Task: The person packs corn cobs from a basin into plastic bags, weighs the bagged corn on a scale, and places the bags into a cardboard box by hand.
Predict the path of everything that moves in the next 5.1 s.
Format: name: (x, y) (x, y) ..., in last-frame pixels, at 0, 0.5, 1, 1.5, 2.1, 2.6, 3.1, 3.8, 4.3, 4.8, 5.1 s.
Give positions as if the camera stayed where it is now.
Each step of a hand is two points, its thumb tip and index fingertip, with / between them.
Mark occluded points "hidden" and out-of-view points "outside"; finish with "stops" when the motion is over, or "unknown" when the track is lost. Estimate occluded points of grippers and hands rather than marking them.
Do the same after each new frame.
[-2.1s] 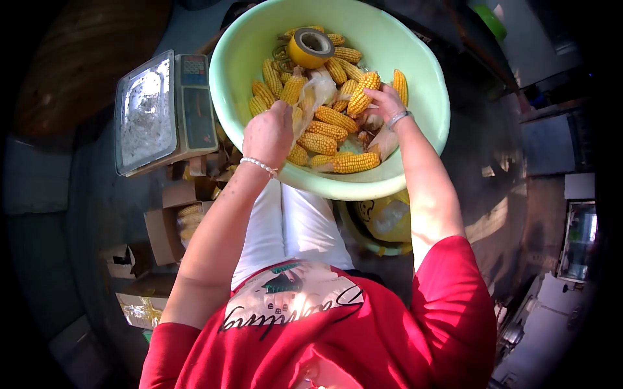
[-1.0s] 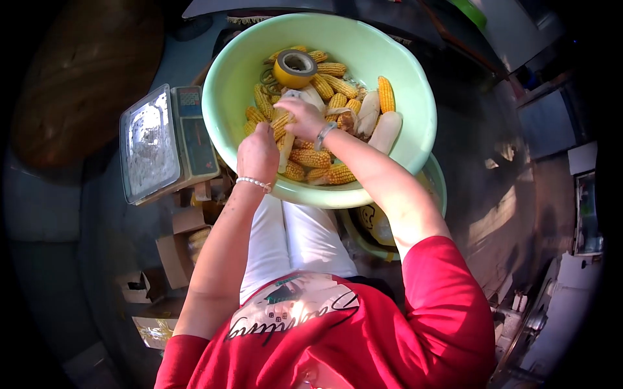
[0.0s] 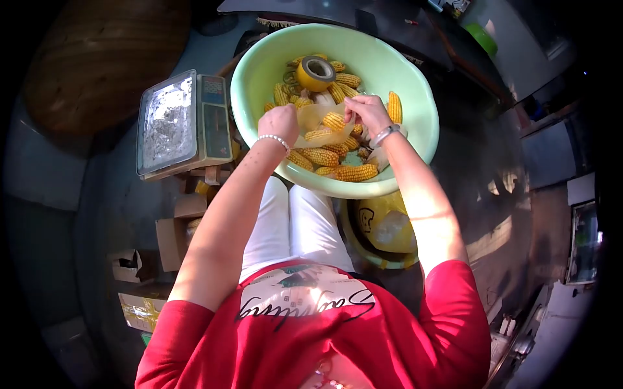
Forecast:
clear plastic bag with corn: (320, 126) (326, 131) (322, 139) (327, 150) (300, 117) (177, 99) (169, 119) (164, 125) (160, 126) (154, 121) (154, 121)
yellow corn cob: (330, 124) (324, 126) (325, 133) (315, 130) (300, 126) (178, 105) (158, 118) (155, 125) stops
left hand: (289, 121)/(289, 120) (302, 121)/(298, 121) (306, 113)/(308, 112) (333, 127)/(331, 114) (291, 65)/(294, 51) (143, 44)/(152, 37) (155, 129)/(149, 123) (157, 166)/(148, 159) (164, 173)/(148, 166) (227, 200)/(224, 192) (238, 195)/(236, 188)
right hand: (346, 103)/(347, 114) (349, 108)/(344, 106) (357, 130)/(353, 121) (340, 140)/(330, 121) (369, 159)/(367, 145) (361, 160)/(361, 153) (361, 161)/(358, 155) stops

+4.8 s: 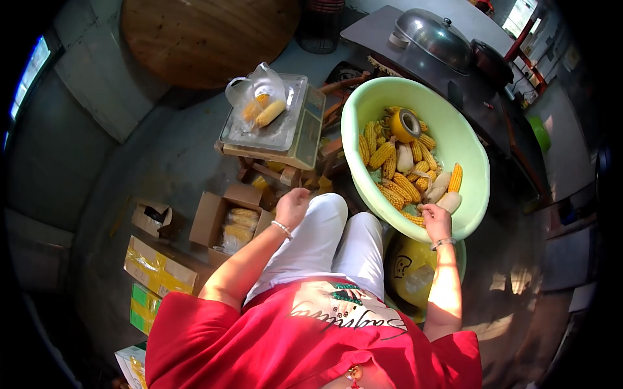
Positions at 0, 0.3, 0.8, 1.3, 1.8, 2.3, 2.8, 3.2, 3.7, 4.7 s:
left hand: (305, 200)/(304, 192) (320, 199)/(320, 193) (291, 192)/(291, 188) (271, 227)/(272, 225) (264, 251)/(264, 250) (257, 264)/(258, 265) (256, 269)/(257, 268) (253, 253)/(253, 253) (244, 147)/(244, 144) (260, 76)/(264, 76)
right hand: (424, 211)/(424, 208) (425, 211)/(424, 207) (424, 212)/(424, 208) (422, 212)/(423, 208) (424, 211)/(424, 208) (419, 206)/(420, 203) (358, 194)/(365, 164) (357, 200)/(365, 176) stops

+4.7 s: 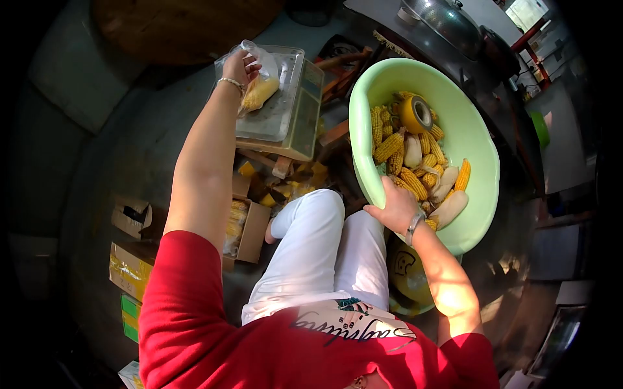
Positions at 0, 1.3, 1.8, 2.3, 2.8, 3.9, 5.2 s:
clear plastic bag with corn: (256, 86) (444, 134) (418, 206) (418, 205) (410, 202) (401, 199) (400, 201)
yellow corn cob: (255, 88) (447, 140) (431, 177) (419, 199) (411, 202) hidden hidden
left hand: (248, 51)/(252, 51) (472, 74)/(460, 79) (446, 187)/(438, 188) (442, 193)/(446, 188) (429, 186)/(430, 174) (413, 187)/(415, 186) (411, 195)/(410, 184)
right hand: (368, 208)/(380, 181) (422, 197)/(425, 194) (422, 206)/(425, 190) (424, 181)/(419, 183) (425, 183)/(417, 194) (420, 182)/(422, 179) (414, 184)/(414, 181)

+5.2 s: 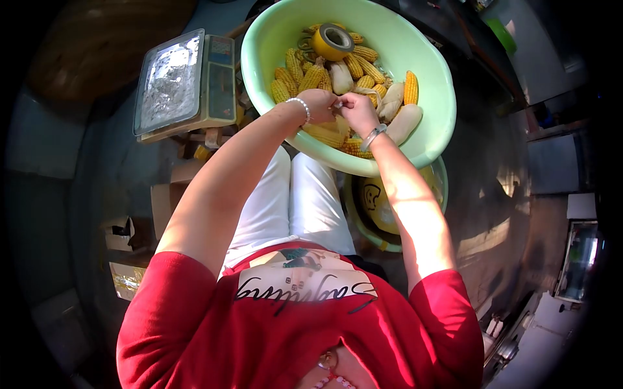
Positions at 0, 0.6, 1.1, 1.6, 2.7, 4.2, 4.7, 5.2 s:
clear plastic bag with corn: (327, 129) (327, 103) (229, 76) (176, 188) (194, 202) (200, 210) (193, 209) (193, 209)
yellow corn cob: hidden hidden (222, 73) (172, 189) hidden hidden hidden hidden
left hand: (333, 119)/(331, 109) (336, 84)/(328, 80) (221, 34)/(222, 40) (161, 178)/(163, 182) (190, 202)/(192, 203) (192, 217)/(192, 219) (207, 224)/(207, 222) (220, 176)/(219, 172)
right hand: (336, 107)/(335, 104) (357, 86)/(357, 88) (344, 94)/(344, 97) (326, 113)/(325, 113) (305, 135)/(304, 123) (301, 136)/(302, 123) (305, 135)/(305, 124) (295, 135)/(294, 123)

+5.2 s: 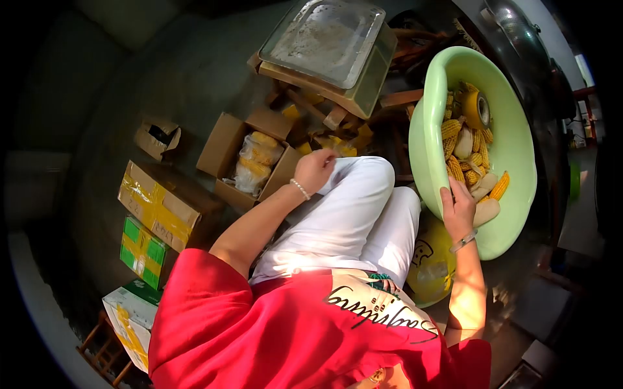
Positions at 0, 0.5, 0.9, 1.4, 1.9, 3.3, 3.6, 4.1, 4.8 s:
clear plastic bag: hidden hidden (441, 279) (441, 279) (433, 271) (416, 233) (426, 216) (391, 245) (405, 245)
left hand: (334, 163)/(334, 157) (477, 171)/(473, 165) (473, 167)/(466, 159) (470, 168)/(465, 159) (468, 166)/(464, 158) (422, 226)/(418, 217) (397, 211)/(393, 216) (397, 212)/(380, 222) (386, 214)/(400, 198)
right hand: (444, 189)/(448, 177) (445, 192)/(445, 195) (475, 222)/(474, 216) (463, 280)/(463, 275) (413, 268)/(414, 267) (413, 233)/(412, 213) (443, 214)/(445, 194) (410, 222)/(409, 209) (421, 228)/(419, 224)

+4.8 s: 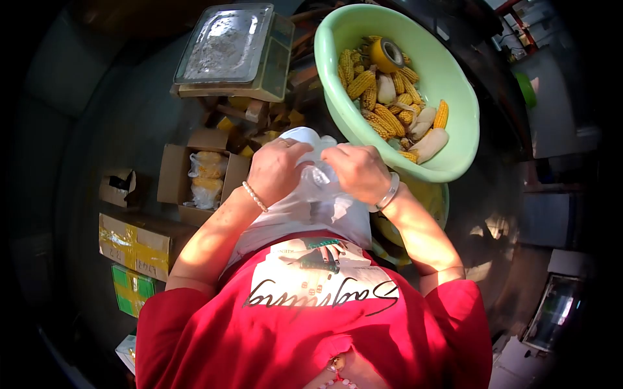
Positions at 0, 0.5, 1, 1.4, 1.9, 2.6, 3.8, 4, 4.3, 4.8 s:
clear plastic bag: (319, 180) (323, 131) (374, 120) (413, 80) (395, 84) (388, 92) (403, 88) (392, 106) (391, 112) (384, 100)
long yellow corn cob: (407, 156) (407, 156) (407, 156) (407, 156) (407, 156) (390, 151) (377, 134) (377, 134) hidden hidden
left hand: (303, 165)/(308, 146) (318, 142)/(320, 143) (352, 149)/(346, 148) (368, 58)/(365, 61) (370, 58)/(362, 67) (371, 65)/(361, 69) (377, 76)/(367, 79) (379, 91)/(368, 91) (381, 98)/(369, 98) (376, 95)/(369, 96)
right hand: (336, 163)/(332, 160) (326, 171)/(335, 165) (395, 136)/(405, 104) (444, 104)/(439, 96) (410, 131)/(402, 126) (381, 150)/(375, 143) (389, 139)/(389, 127) (384, 133)/(384, 125) (391, 132)/(389, 130) (347, 71)/(350, 73)

